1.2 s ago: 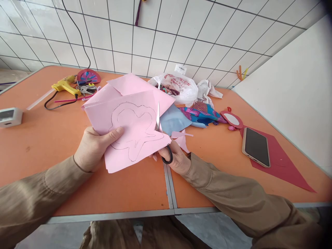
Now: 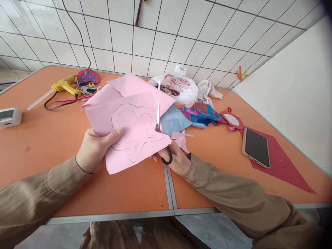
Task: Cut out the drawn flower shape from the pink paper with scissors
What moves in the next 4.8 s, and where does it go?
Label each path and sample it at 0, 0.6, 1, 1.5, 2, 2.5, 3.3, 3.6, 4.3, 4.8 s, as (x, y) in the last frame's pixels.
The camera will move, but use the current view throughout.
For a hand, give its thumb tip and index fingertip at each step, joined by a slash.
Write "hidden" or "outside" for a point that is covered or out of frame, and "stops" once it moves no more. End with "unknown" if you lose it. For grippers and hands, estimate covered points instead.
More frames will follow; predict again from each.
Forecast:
pink paper with drawn flower: (131, 131) (129, 129) (127, 128) (126, 127) (126, 128) (127, 129) (126, 127) (125, 127) stops
left hand: (129, 129)/(124, 124) (130, 126)/(124, 121) (131, 125)/(123, 121) (125, 123)/(121, 119) (125, 124)/(121, 120) (128, 126)/(123, 122) (124, 124)/(120, 120) (123, 123)/(121, 119) (123, 126)/(119, 113) (123, 125)/(119, 118)
right hand: (154, 145)/(150, 145) (155, 145)/(149, 145) (154, 146)/(150, 147) (154, 147)/(149, 148) (154, 148)/(149, 147) (154, 146)/(149, 147) (153, 149)/(149, 148) (153, 149)/(149, 148) (162, 149)/(150, 147) (162, 146)/(152, 148)

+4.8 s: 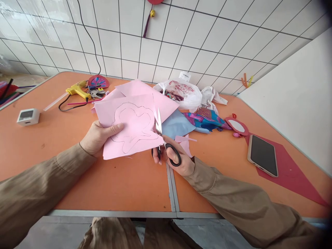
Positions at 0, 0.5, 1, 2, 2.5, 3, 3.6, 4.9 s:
left hand: (131, 127)/(126, 120) (133, 131)/(128, 124) (134, 133)/(132, 125) (134, 132)/(128, 124) (133, 134)/(129, 124) (133, 132)/(128, 125) (134, 133)/(128, 125) (131, 130)/(126, 125)
right hand: (166, 148)/(156, 150) (164, 145)/(155, 147) (165, 147)/(154, 144) (161, 150)/(152, 142) (162, 148)/(153, 144) (162, 150)/(152, 143) (161, 149)/(152, 145) (158, 149)/(150, 147)

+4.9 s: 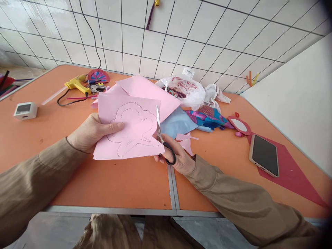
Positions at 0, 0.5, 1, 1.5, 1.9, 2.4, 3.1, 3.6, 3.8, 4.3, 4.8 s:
pink paper with drawn flower: (131, 127) (129, 127) (128, 126) (127, 127) (124, 127) (122, 128) (128, 134) (127, 136) (128, 135) (130, 137) (131, 137)
left hand: (132, 127)/(126, 122) (130, 127)/(125, 121) (128, 126)/(125, 120) (127, 126)/(126, 118) (125, 127)/(123, 117) (122, 124)/(124, 113) (127, 129)/(127, 124) (128, 130)/(128, 125) (128, 130)/(129, 125) stops
right hand: (160, 146)/(150, 144) (159, 148)/(151, 145) (158, 148)/(152, 146) (158, 149)/(152, 148) (157, 151)/(152, 148) (156, 152)/(150, 149) (166, 158)/(155, 151) (168, 152)/(156, 152) (168, 151)/(157, 150) stops

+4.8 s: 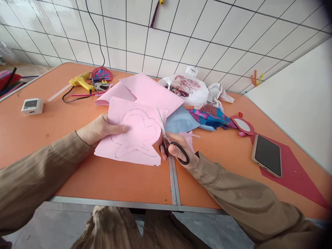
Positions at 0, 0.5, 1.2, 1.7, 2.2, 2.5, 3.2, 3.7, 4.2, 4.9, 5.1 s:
left hand: (134, 128)/(133, 124) (133, 128)/(132, 124) (131, 128)/(131, 124) (131, 129)/(128, 124) (129, 130)/(129, 124) (130, 130)/(129, 125) (130, 131)/(130, 124) (130, 128)/(130, 125) (128, 124)/(128, 126) (127, 124)/(126, 124) (127, 124)/(126, 124)
right hand: (170, 148)/(160, 147) (169, 148)/(162, 147) (167, 149)/(160, 148) (166, 150)/(160, 149) (165, 152)/(159, 150) (165, 151)/(160, 150) (164, 150)/(162, 150) (163, 150)/(162, 150) (165, 150)/(163, 151) (165, 154)/(161, 153) (165, 155)/(161, 153)

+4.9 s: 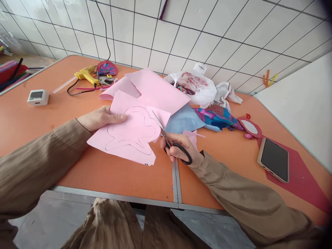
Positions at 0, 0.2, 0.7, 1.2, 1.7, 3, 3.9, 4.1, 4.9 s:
pink paper with drawn flower: (132, 128) (131, 128) (131, 130) (137, 130) (138, 130) (129, 131) (123, 133) (123, 134) (126, 134)
black-handled scissors: (165, 136) (165, 137) (165, 138) (169, 133) (170, 134) (165, 138) (162, 141) (161, 142) (164, 140)
left hand: (131, 119)/(130, 119) (131, 118)/(130, 119) (131, 119)/(131, 119) (137, 120)/(135, 122) (139, 121)/(135, 124) (130, 120)/(130, 120) (126, 120)/(130, 118) (126, 121)/(130, 118) (129, 120)/(131, 118)
right hand: (169, 151)/(164, 150) (170, 152)/(165, 150) (173, 153)/(162, 150) (174, 147)/(163, 147) (175, 147)/(164, 147) (172, 154)/(164, 152) (170, 159)/(165, 156) (169, 160)/(165, 157) (172, 158)/(164, 154)

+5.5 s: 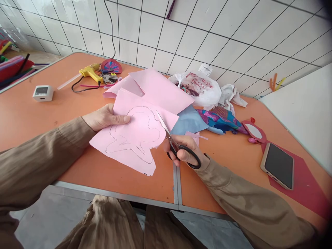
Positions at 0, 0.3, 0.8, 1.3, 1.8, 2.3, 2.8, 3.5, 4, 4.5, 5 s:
right hand: (178, 154)/(166, 151) (178, 152)/(167, 150) (175, 151)/(168, 151) (173, 152)/(168, 150) (172, 150)/(170, 151) (174, 151)/(170, 152) stops

